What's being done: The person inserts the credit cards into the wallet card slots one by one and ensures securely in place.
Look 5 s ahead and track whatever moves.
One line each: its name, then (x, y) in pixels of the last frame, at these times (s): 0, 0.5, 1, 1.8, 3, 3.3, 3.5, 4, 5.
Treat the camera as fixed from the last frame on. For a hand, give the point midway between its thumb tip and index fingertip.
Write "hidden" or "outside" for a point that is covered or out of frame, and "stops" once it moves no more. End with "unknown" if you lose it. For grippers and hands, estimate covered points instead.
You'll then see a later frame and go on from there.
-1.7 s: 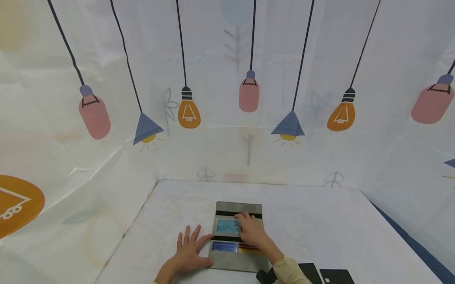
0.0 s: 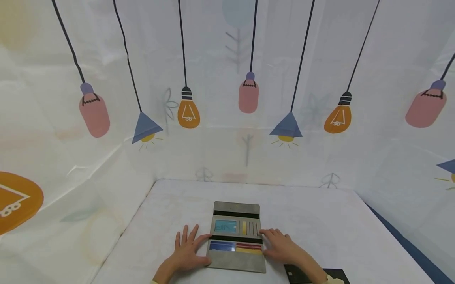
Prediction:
black credit card: (296, 274) (296, 274) (298, 273) (295, 264) (269, 225) (263, 227) (259, 228) stops
right hand: (263, 246) (288, 265) (300, 280) (297, 271) (270, 232) (263, 232) (261, 234) (260, 235) (257, 238)

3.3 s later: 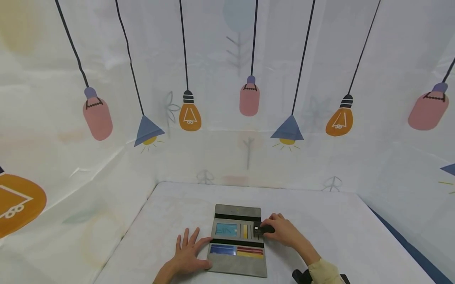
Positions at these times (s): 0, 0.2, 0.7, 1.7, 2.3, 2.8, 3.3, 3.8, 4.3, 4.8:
black credit card: (264, 230) (261, 231) (259, 231) (259, 232) (258, 232) (256, 232) (257, 232) (255, 231) stops
right hand: (265, 236) (262, 238) (262, 238) (259, 241) (257, 241) (254, 239) (263, 237) (256, 238) (250, 238) (245, 237)

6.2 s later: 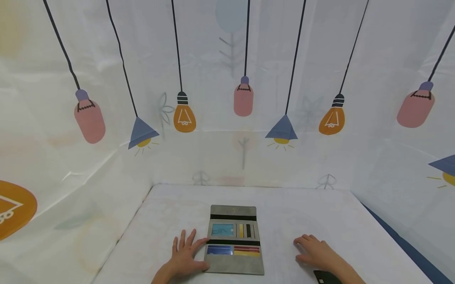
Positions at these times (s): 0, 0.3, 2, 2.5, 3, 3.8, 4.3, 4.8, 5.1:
black credit card: (328, 278) (328, 278) hidden (318, 256) (293, 234) (267, 228) (265, 230) (262, 233) (262, 233)
right hand: (297, 256) (313, 266) unknown

